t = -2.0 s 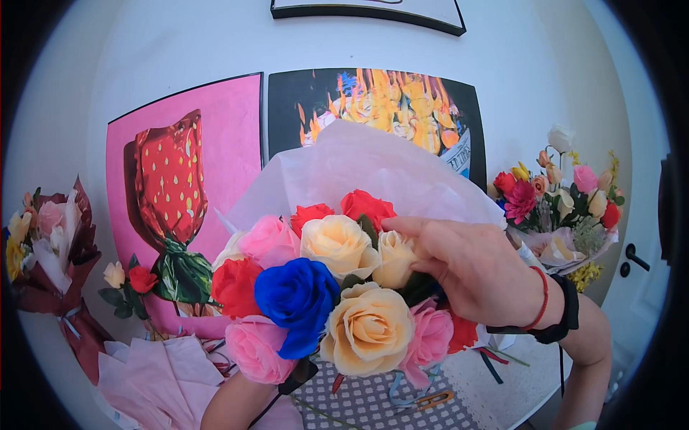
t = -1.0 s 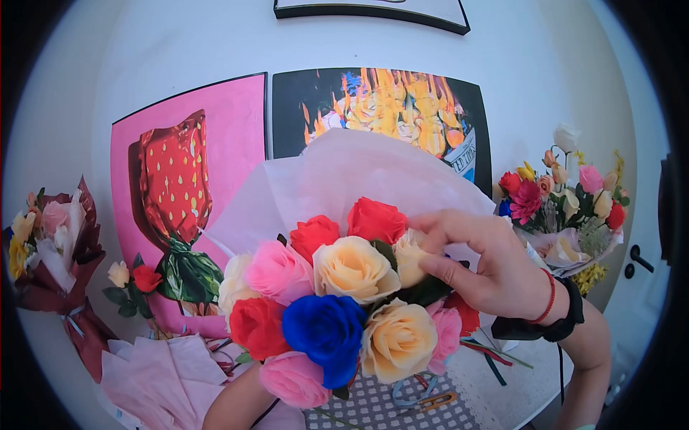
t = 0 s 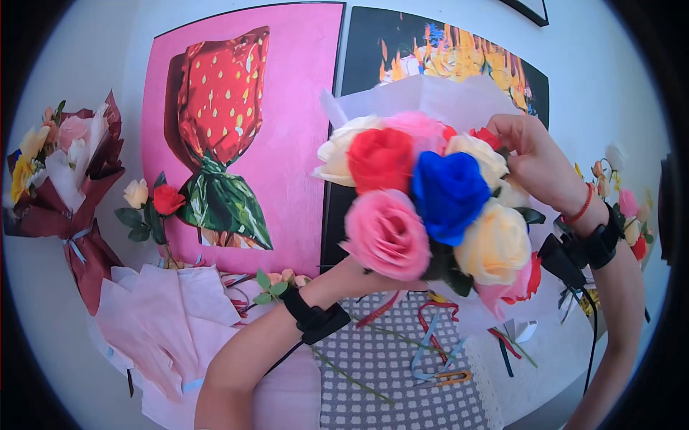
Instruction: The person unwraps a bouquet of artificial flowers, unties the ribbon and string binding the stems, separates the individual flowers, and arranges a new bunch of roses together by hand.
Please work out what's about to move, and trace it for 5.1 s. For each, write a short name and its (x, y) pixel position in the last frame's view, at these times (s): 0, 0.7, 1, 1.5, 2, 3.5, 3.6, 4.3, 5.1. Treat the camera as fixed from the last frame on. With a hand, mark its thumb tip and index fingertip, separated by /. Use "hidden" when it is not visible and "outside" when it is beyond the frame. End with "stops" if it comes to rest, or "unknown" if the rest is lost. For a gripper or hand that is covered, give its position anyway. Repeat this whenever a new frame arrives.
multicolored rose bouquet in pale pink paper: (436, 193) (436, 191) (434, 195) (435, 188) (430, 184) (437, 251) (439, 245) (444, 250) (407, 236)
right hand: (495, 165)/(482, 156) (508, 166)/(497, 162) (506, 162)/(495, 157) (493, 179)/(489, 168) (494, 172)/(484, 159) (477, 193)/(480, 178) (476, 192)/(485, 180) (483, 184)/(492, 177) (580, 240)/(579, 232)

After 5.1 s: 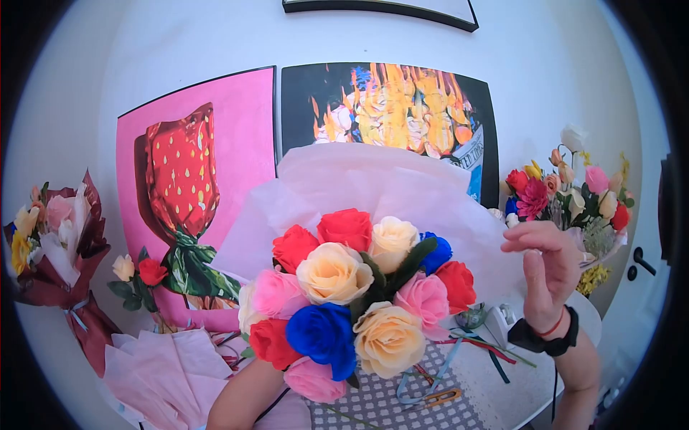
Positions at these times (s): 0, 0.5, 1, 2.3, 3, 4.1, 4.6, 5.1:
multicolored rose bouquet in pale pink paper: (355, 282) (363, 281) (372, 280) hidden (369, 312) (381, 289) (393, 272) (403, 258)
right hand: (520, 254)/(518, 247) (402, 313)/(410, 289) unknown

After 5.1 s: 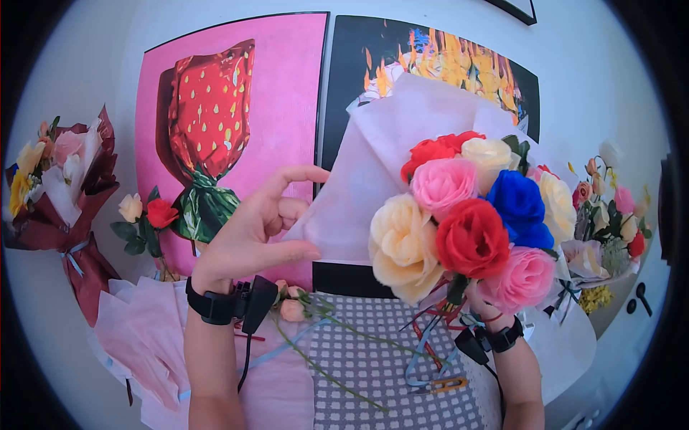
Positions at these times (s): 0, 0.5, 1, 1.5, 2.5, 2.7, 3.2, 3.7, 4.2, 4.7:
multicolored rose bouquet in pale pink paper: (451, 228) (457, 218) (454, 226) (449, 229) (383, 202) (387, 190) (380, 204) (376, 207) (396, 233) (392, 223)
left hand: (318, 265)/(324, 180) (300, 185)/(329, 184) (309, 207)/(302, 210) (310, 191)/(303, 187) (370, 269)/(373, 251) (371, 263)/(373, 250) (354, 263)/(359, 257) (344, 251)/(352, 245) (345, 243)/(356, 239) (337, 239)/(352, 236)

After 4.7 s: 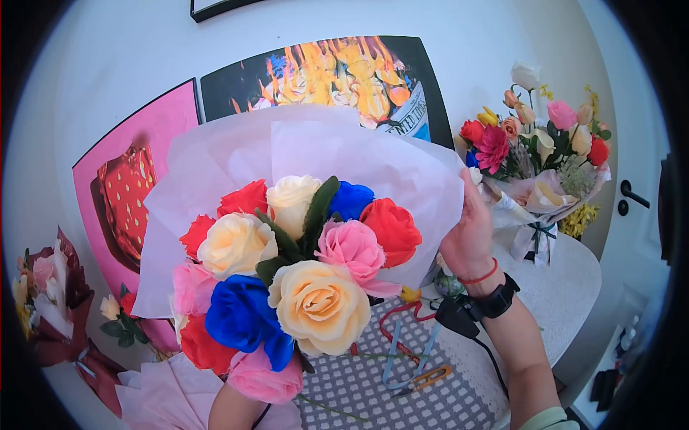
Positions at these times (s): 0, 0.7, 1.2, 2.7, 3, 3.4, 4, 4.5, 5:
multicolored rose bouquet in pale pink paper: (293, 256) (284, 243) (309, 230) (285, 343) (284, 344) (287, 345) (312, 364) (309, 361) (317, 226)
left hand: (268, 281)/(284, 272) (271, 291)/(287, 279) (313, 306)/(335, 289) (208, 389)/(176, 317) (225, 361)/(201, 342) (233, 387)/(226, 383) outside/(296, 424) outside/(279, 398) (343, 429)/(345, 399)
right hand: (465, 174)/(430, 164) (410, 233)/(390, 205) (343, 328)/(338, 300) (406, 343)/(390, 326) (401, 357)/(393, 346) (399, 343)/(386, 326) (400, 352)/(384, 330) (407, 349)/(406, 332) (375, 329)/(377, 317)

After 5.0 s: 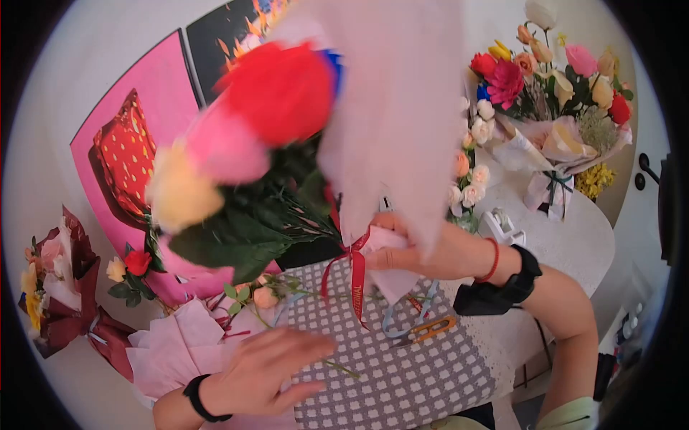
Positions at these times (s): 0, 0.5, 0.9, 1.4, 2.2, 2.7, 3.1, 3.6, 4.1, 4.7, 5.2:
multicolored rose bouquet in pale pink paper: (301, 150) (271, 167) (265, 175) (278, 192) (277, 211) (287, 221) (281, 219) (281, 206) (292, 206) (292, 206) (296, 190)
left hand: (326, 387)/(332, 350) (305, 238)/(320, 242) (318, 260)/(327, 247) (313, 265)/(315, 253) (307, 243)/(308, 232) (300, 235)/(301, 222) (304, 235)/(305, 220) (298, 243)/(299, 229) (296, 245)/(297, 228) (309, 254)/(311, 236) (314, 265)/(316, 247)
right hand: (367, 269)/(372, 255) (330, 261)/(322, 247) (316, 258)/(330, 211) (327, 263)/(323, 228) (330, 280)/(317, 235) (333, 293)/(313, 236) (326, 288)/(317, 241) (320, 284)/(318, 268) (327, 285)/(322, 259) (332, 282)/(331, 264) (320, 269)/(325, 228)

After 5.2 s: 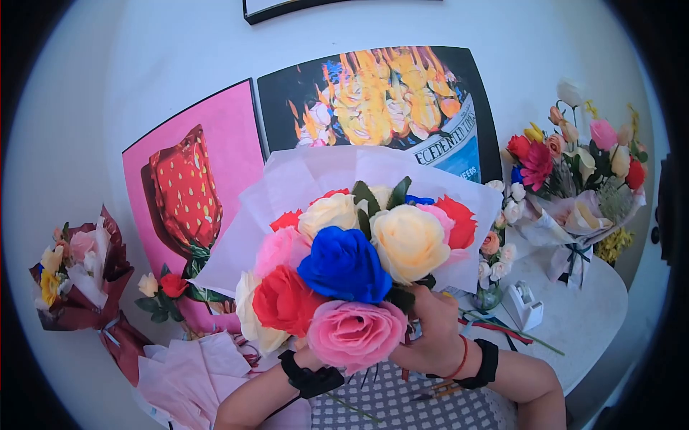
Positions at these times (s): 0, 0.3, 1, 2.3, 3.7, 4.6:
multicolored rose bouquet in pale pink paper: (353, 258) (349, 246) (345, 254) (353, 285) (333, 287) (339, 280)
right hand: (374, 327)/(386, 296) (379, 324)/(393, 305) (387, 300)/(385, 284) (398, 308)/(386, 315) (375, 350)/(374, 310) (352, 327)/(348, 289)

